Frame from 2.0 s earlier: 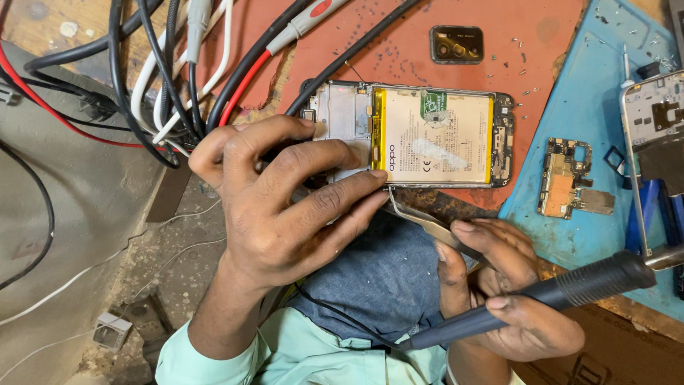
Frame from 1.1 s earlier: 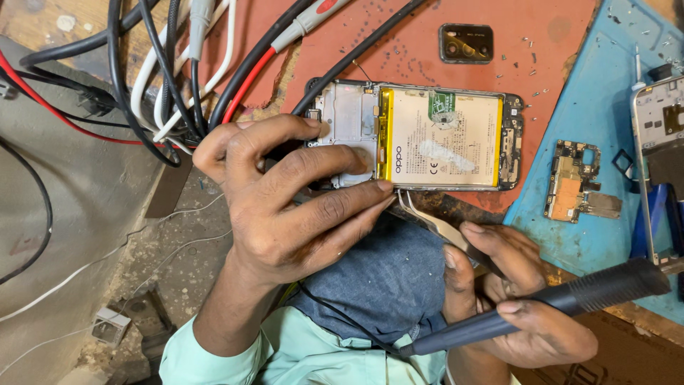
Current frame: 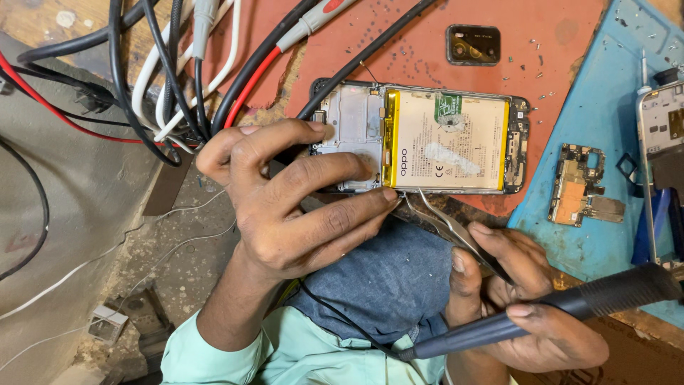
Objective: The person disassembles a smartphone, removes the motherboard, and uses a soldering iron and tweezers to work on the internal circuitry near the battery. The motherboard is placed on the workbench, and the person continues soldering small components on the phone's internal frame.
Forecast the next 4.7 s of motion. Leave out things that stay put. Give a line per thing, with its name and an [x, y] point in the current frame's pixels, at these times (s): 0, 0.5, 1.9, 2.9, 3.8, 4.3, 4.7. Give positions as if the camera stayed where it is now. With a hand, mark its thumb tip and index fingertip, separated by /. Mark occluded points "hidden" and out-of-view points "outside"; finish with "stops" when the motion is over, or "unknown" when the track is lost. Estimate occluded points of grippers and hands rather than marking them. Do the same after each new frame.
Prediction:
curved metal tweezers: [460, 234] [464, 237] [568, 202] stops
dark blue soldering iron: [584, 301] [590, 304] [479, 293] [447, 296] stops
right hand: [466, 249]/[532, 293] [468, 256]/[534, 293] [464, 290]/[502, 279] [432, 285]/[473, 285] stops

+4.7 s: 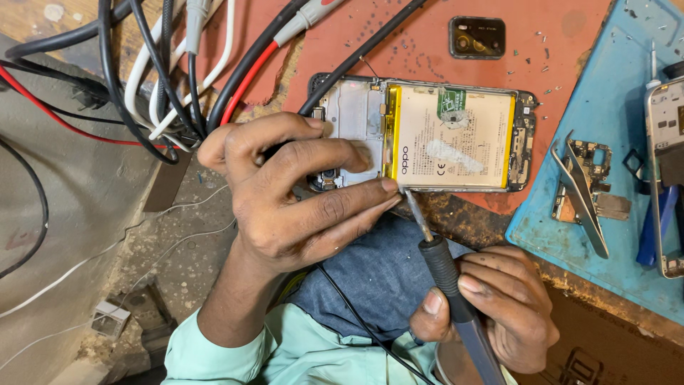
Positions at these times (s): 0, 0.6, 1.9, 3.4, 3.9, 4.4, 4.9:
dark blue soldering iron: [451, 290] [450, 291] [447, 291] [445, 291] [451, 295] [558, 345] [533, 336]
left hand: [392, 213]/[389, 179] [392, 215]/[389, 180] [396, 214]/[390, 183] [394, 218]/[390, 183] [396, 218]/[390, 185] [410, 231]/[393, 182] [406, 248]/[380, 192]
right hand: [435, 279]/[476, 279] [433, 280]/[474, 280] [431, 285]/[475, 283] [427, 286]/[469, 285] [435, 290]/[477, 287] [548, 342]/[583, 350] [520, 339]/[545, 325]

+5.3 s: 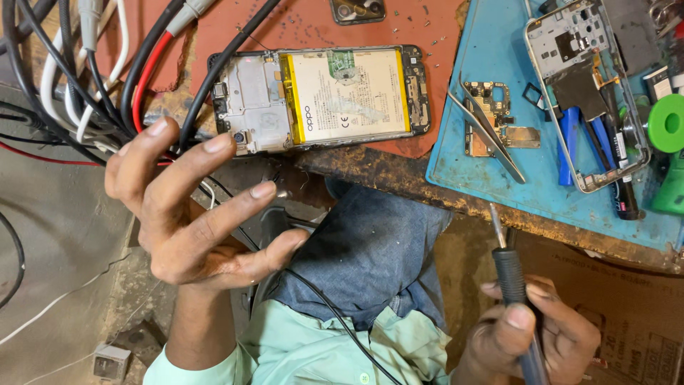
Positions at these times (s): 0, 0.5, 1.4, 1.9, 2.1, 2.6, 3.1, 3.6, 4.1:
dark blue soldering iron: [515, 297] [475, 279] [513, 266] [552, 298] [511, 265] [530, 283] [539, 302] [549, 295] [545, 293]
left hand: [311, 230]/[269, 189] [321, 261]/[290, 226] [330, 268]/[305, 232] [336, 272]/[312, 233] [340, 278]/[317, 240] [340, 281]/[318, 241] [342, 285]/[323, 243] [346, 289]/[329, 245] [346, 289]/[329, 245]
right hand: [514, 313]/[542, 300] [456, 272]/[480, 263] [504, 265]/[541, 244] [523, 297]/[577, 285] [495, 256]/[535, 240] [522, 279]/[546, 258] [541, 294]/[557, 278] [548, 291]/[556, 279] [551, 289]/[544, 278]

